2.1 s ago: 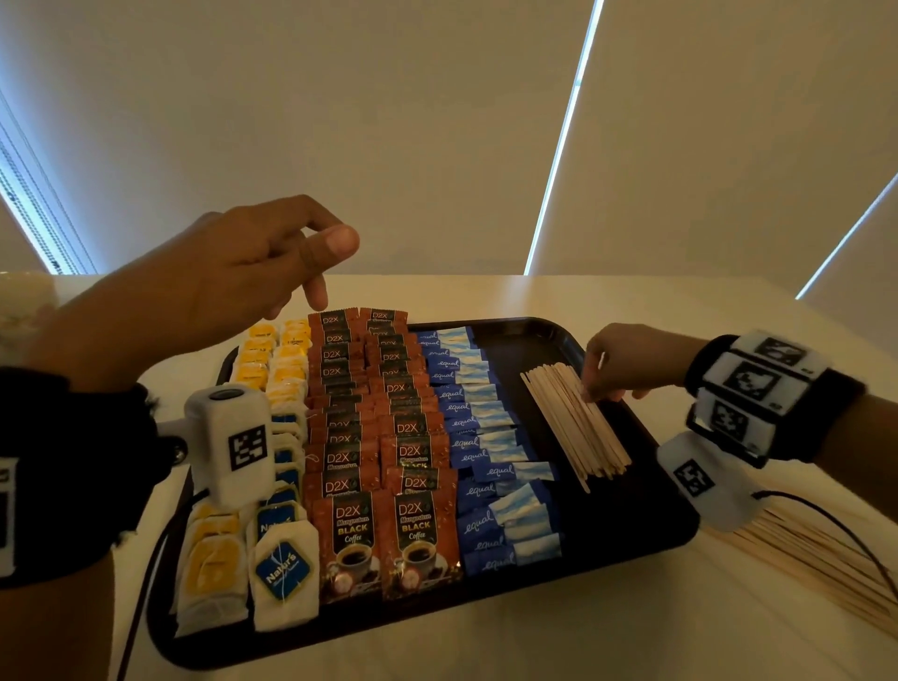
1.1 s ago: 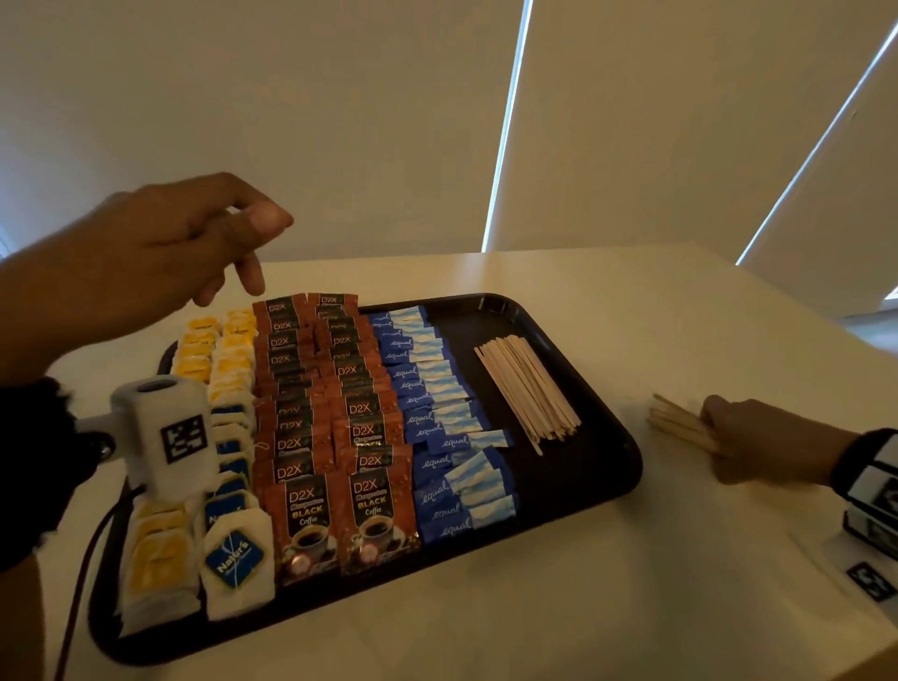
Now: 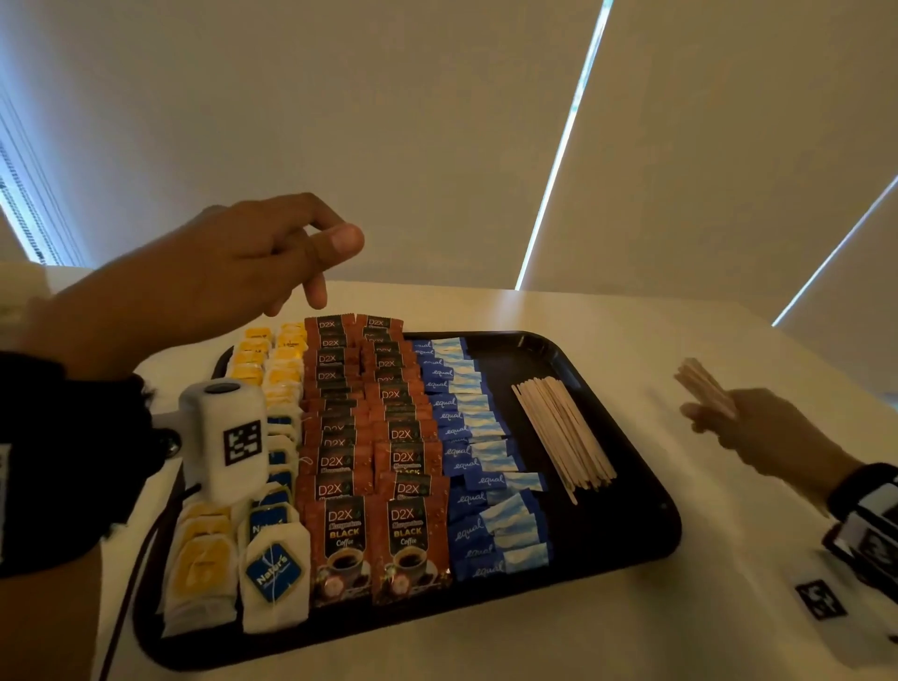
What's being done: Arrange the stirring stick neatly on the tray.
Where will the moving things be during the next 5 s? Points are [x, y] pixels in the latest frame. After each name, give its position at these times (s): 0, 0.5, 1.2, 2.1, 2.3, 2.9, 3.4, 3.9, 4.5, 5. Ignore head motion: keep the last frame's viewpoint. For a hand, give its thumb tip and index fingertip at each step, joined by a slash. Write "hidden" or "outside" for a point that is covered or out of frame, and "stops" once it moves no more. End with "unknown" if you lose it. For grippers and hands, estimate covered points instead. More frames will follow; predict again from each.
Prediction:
bundle of wooden stirring sticks: [723, 404] [434, 257] [433, 292] [451, 282] [440, 279] [410, 311] [374, 249] [407, 290] [394, 308] [379, 322]
left hand: [349, 221]/[364, 242] [405, 248]/[401, 208] [415, 300]/[408, 317] [430, 319]/[406, 335] [415, 323]/[393, 332] [409, 344]/[379, 340] [277, 102]/[379, 182] [375, 242]/[355, 312] [392, 243]/[368, 303] [359, 265]/[330, 328]
right hand: [685, 409]/[708, 438] [418, 261]/[439, 303] [408, 299]/[442, 318] [488, 182]/[421, 261] [523, 166]/[431, 229] [386, 366]/[423, 378] [409, 272]/[441, 334] [394, 340]/[412, 337] [341, 329]/[375, 348] [330, 341]/[354, 322]

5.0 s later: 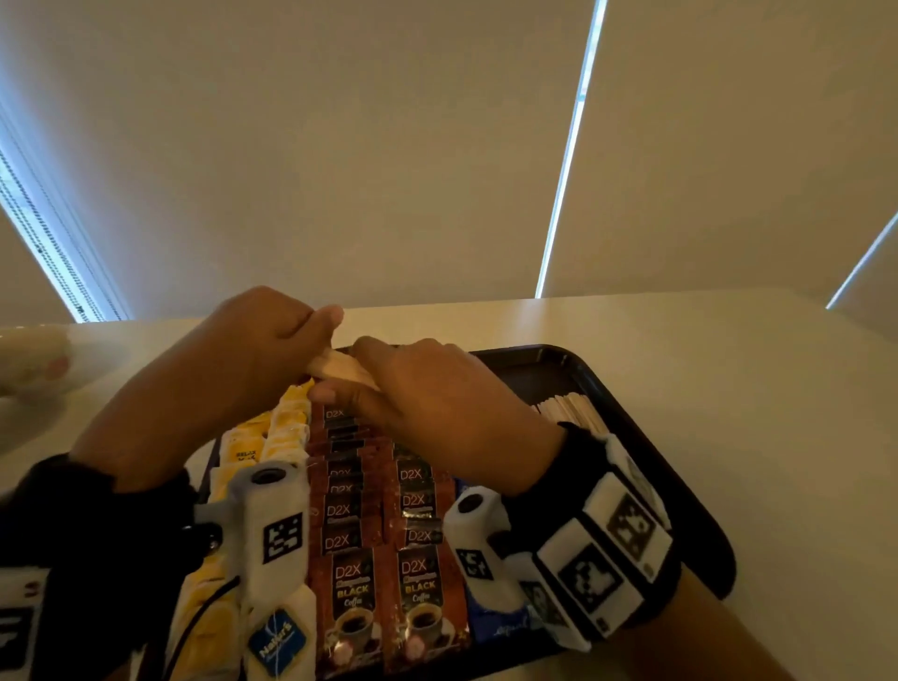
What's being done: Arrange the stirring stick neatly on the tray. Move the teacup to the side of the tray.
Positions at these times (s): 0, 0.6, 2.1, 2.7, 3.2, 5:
bundle of wooden stirring sticks: [354, 372] [606, 419] [612, 460] [597, 444] [597, 444] hidden
black tray of sachets: [438, 498] [438, 498] [438, 498] [438, 498] [438, 498] [424, 483]
left hand: [342, 305]/[317, 374] [260, 185]/[320, 255] [251, 206]/[282, 266] [297, 258]/[291, 287] unknown
right hand: [310, 393]/[343, 364] [571, 401]/[606, 433] [557, 447]/[591, 412] [457, 340]/[445, 339] unknown

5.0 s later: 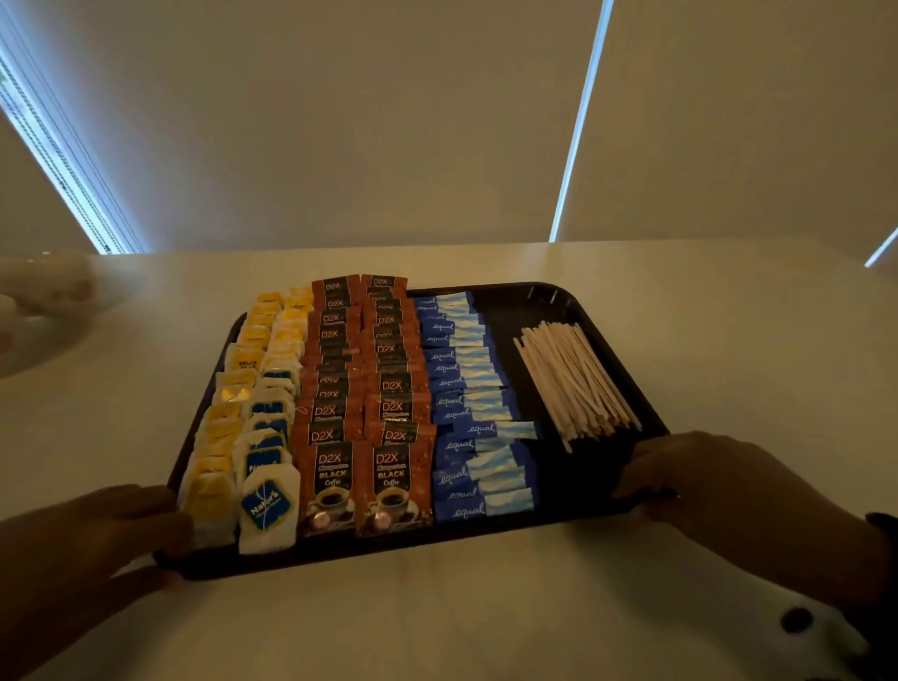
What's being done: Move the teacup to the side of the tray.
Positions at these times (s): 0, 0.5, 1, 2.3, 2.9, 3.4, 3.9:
black tray of sachets: [418, 407] [412, 346] [437, 355] stops
white floral teacup: [4, 330] [4, 330] [4, 330] hidden [131, 393] stops
right hand: [614, 501]/[580, 478] [551, 429]/[535, 410] unknown

